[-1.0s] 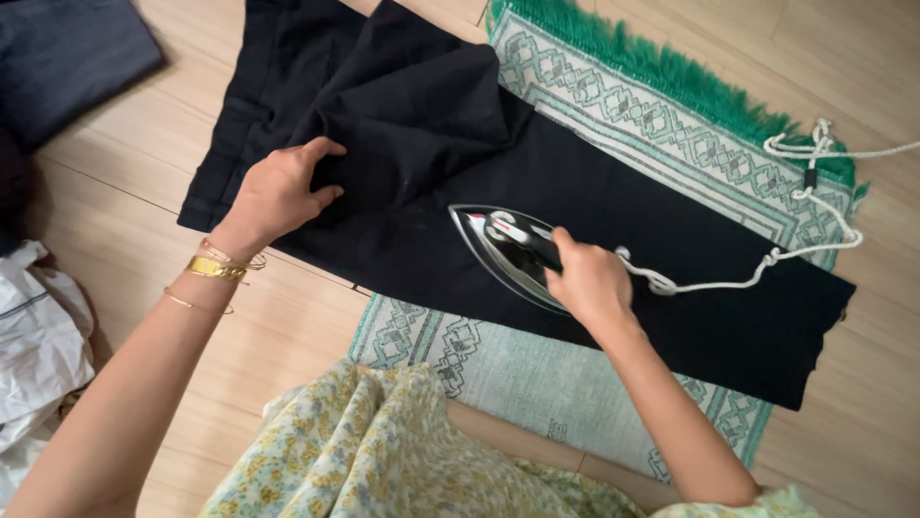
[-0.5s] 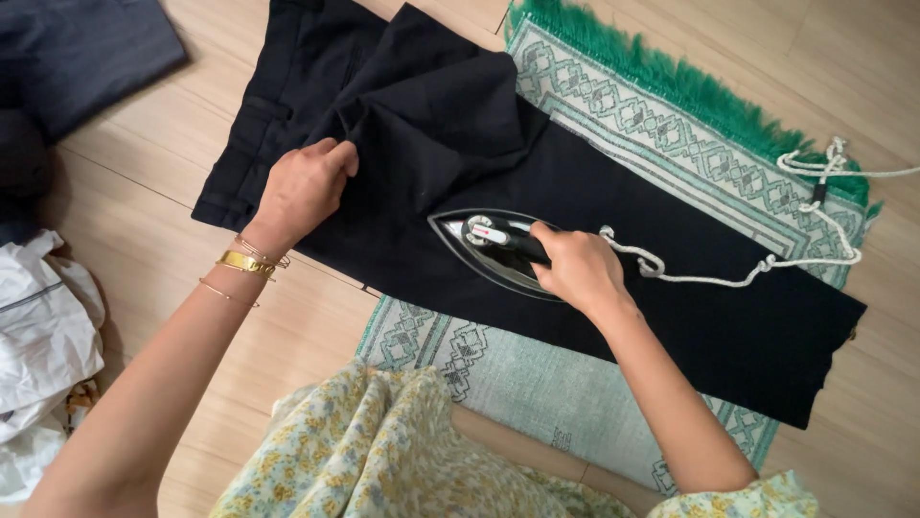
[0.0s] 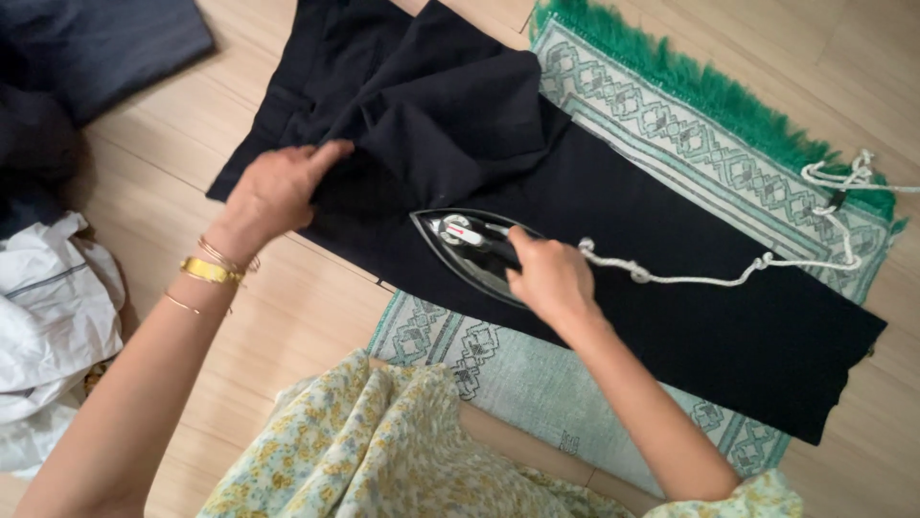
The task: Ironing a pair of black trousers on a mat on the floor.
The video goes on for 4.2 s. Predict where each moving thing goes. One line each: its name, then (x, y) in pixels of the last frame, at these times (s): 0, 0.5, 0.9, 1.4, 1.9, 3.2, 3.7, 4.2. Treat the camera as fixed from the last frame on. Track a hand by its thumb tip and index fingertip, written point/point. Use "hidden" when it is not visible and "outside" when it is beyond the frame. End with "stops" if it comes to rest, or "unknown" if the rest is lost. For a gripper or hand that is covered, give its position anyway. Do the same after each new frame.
black and silver clothes iron: (482, 255) (395, 249) (325, 224) (305, 241) (564, 303) (561, 261) (493, 241) (561, 261)
left hand: (309, 195)/(348, 145) (309, 157)/(327, 125) (236, 111)/(241, 91) (247, 104)/(254, 90) (372, 203)/(344, 168) (353, 174)/(338, 177) (350, 171)/(338, 171) (338, 179)/(328, 167)
right hand: (508, 270)/(513, 247) (410, 262)/(424, 243) (336, 221)/(352, 209) (331, 248)/(335, 228) (591, 328)/(605, 292) (587, 276)/(602, 253) (527, 250)/(529, 225) (593, 281)/(599, 247)

